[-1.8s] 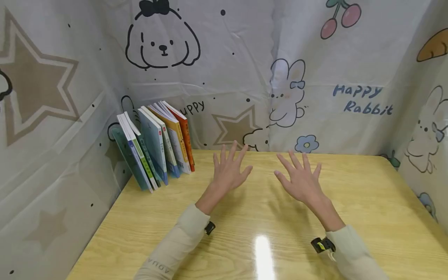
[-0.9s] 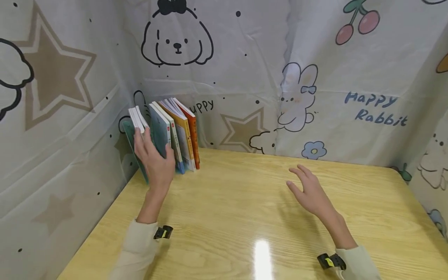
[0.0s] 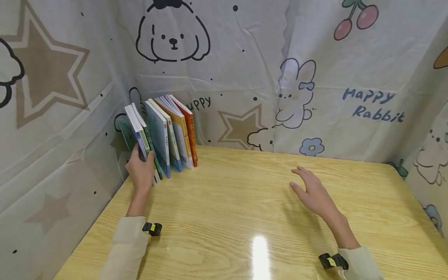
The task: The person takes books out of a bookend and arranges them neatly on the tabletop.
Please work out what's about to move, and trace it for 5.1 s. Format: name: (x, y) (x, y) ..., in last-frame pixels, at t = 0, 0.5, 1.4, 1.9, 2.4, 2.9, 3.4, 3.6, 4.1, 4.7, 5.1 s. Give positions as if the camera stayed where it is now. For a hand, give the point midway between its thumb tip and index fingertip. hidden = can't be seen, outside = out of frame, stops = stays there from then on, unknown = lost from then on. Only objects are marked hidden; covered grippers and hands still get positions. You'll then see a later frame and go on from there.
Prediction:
light blue storybook with painter boy cover (神笔马良): (140, 142) (132, 139) (134, 138) (206, 150) (233, 162) (232, 166) (230, 170) (228, 173) (225, 176) (223, 179) (221, 179)
left hand: (143, 146) (133, 151) (117, 143) (168, 144) (193, 147) (191, 148) (182, 155) (176, 154) (146, 141) (141, 139) (142, 142)
right hand: (284, 176) (284, 173) (277, 167) (253, 161) (233, 164) (237, 169) (240, 172) (241, 174) (238, 175) (238, 180) (240, 180)

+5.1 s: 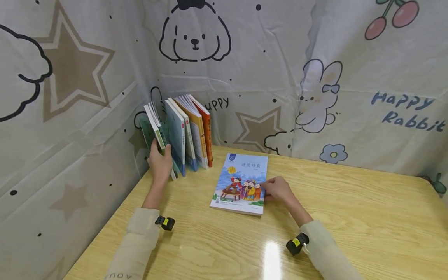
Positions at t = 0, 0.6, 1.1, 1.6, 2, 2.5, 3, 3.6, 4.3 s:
white and green JINGDIAN book (名人名言): (158, 138) (153, 137) (155, 145) (162, 147) (190, 156) (217, 170) (230, 170) (256, 170) (276, 179)
left hand: (160, 140) (154, 145) (141, 143) (140, 144) (160, 145) (185, 152) (196, 152) (186, 146) (162, 138)
right hand: (256, 184) (258, 182) (266, 175) (261, 173) (247, 170) (241, 183) (252, 183) (271, 175) (289, 185)

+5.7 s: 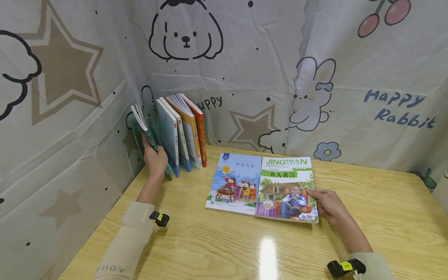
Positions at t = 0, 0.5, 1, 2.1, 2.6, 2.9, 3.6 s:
teal book with round picture (看图写话): (148, 138) (146, 137) (144, 145) (207, 166) (232, 180) (237, 184) (260, 183)
left hand: (149, 138) (143, 138) (136, 138) (188, 154) (212, 163) (216, 166) (212, 162)
right hand: (298, 188) (298, 189) (300, 188) (296, 179) (257, 176) (255, 188) (277, 185)

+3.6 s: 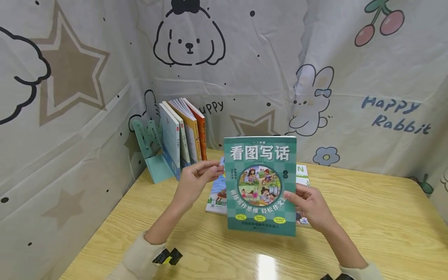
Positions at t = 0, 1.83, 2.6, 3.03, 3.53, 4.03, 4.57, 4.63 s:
teal book with round picture (看图写话): (260, 185) (332, 200) (337, 201) (337, 197) (342, 198) (338, 196) (336, 199) (342, 204)
blue fable book with bird cover (伊索寓言): (171, 140) (171, 140) (171, 140) (168, 137) (160, 136) (155, 136) (159, 138) (160, 139)
left hand: (214, 164) (170, 145) (172, 140) (170, 141) (161, 143) (148, 139) (155, 139) (159, 140)
right hand: (277, 188) (349, 196) (354, 197) (353, 195) (357, 197) (356, 196) (354, 200) (354, 200)

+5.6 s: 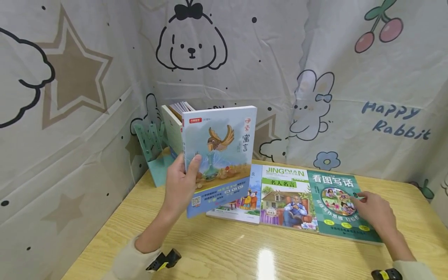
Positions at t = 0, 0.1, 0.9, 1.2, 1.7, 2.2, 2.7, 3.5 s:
blue fable book with bird cover (伊索寓言): (218, 159) (224, 161) (256, 181) (259, 182) (267, 183) (287, 179) (314, 181) (343, 191)
left hand: (198, 155) (202, 157) (230, 177) (233, 176) (236, 178) (229, 169) (214, 163) (189, 147)

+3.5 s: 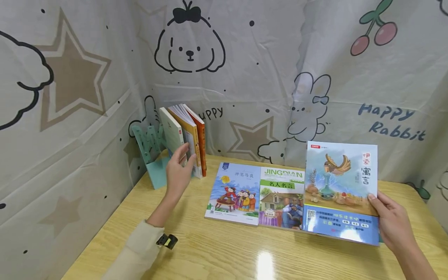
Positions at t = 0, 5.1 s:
pale green fable book with tree cover (中国古代寓言): (174, 137) (192, 145)
left hand: (188, 149) (170, 148)

